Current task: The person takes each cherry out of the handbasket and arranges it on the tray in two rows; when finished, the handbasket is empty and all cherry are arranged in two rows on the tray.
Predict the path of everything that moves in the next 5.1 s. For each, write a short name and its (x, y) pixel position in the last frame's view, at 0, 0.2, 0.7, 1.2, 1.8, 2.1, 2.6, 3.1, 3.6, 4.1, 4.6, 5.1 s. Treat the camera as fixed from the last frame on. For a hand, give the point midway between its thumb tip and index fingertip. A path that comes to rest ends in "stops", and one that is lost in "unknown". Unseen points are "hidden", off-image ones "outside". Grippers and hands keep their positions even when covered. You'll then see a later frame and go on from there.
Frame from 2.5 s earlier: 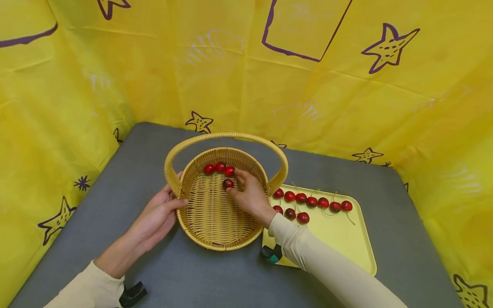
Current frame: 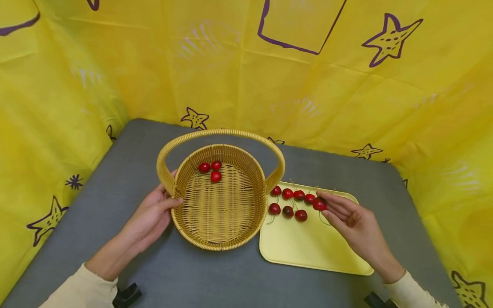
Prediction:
red cherry: (319, 204) (320, 208) (317, 215) (313, 217) stops
red cherry: (216, 177) (216, 177) (216, 177) (216, 177) (216, 177) (216, 177) (216, 177) (216, 177) (214, 177) (213, 181) (206, 189) (251, 199)
right hand: (321, 207) (322, 211) (316, 217) (313, 219) (321, 213) (298, 206) (225, 179) (214, 175) (208, 177) (206, 179) (200, 188) (249, 200)

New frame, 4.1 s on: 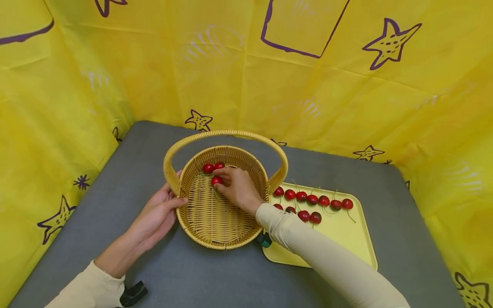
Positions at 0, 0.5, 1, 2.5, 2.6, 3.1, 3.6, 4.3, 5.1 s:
red cherry: (216, 181) (211, 189) (255, 198) (329, 220) stops
right hand: (210, 180) (205, 188) (253, 199) (327, 220) (326, 220) (328, 218) (316, 207) (231, 177) (216, 172)

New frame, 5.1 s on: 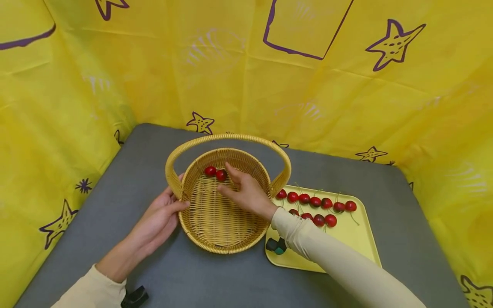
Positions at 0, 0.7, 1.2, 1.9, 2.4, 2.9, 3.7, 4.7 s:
red cherry: (221, 175) (220, 177) (217, 181) (217, 183) (265, 210) (345, 213) (348, 225) (344, 224)
right hand: (218, 175) (215, 174) (213, 177) (213, 180) (264, 211) (345, 217) (347, 228) (344, 226)

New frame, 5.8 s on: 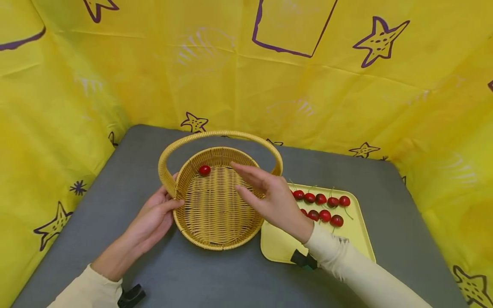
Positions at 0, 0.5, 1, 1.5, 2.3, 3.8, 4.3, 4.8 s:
red cherry: (204, 170) (204, 170) (204, 170) (203, 172) (194, 183) (192, 201) (277, 204) (357, 208)
right hand: (231, 178) (211, 171) (207, 171) (204, 176) (195, 183) (188, 205) (278, 207) (360, 213)

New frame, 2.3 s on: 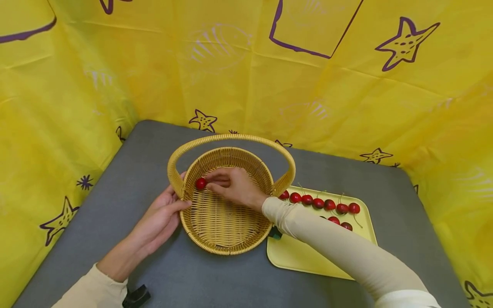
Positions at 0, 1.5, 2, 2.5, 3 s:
red cherry: (201, 184) (199, 204) (288, 213) (369, 218) (366, 229)
right hand: (202, 184) (195, 208) (288, 215) (371, 223) (367, 232)

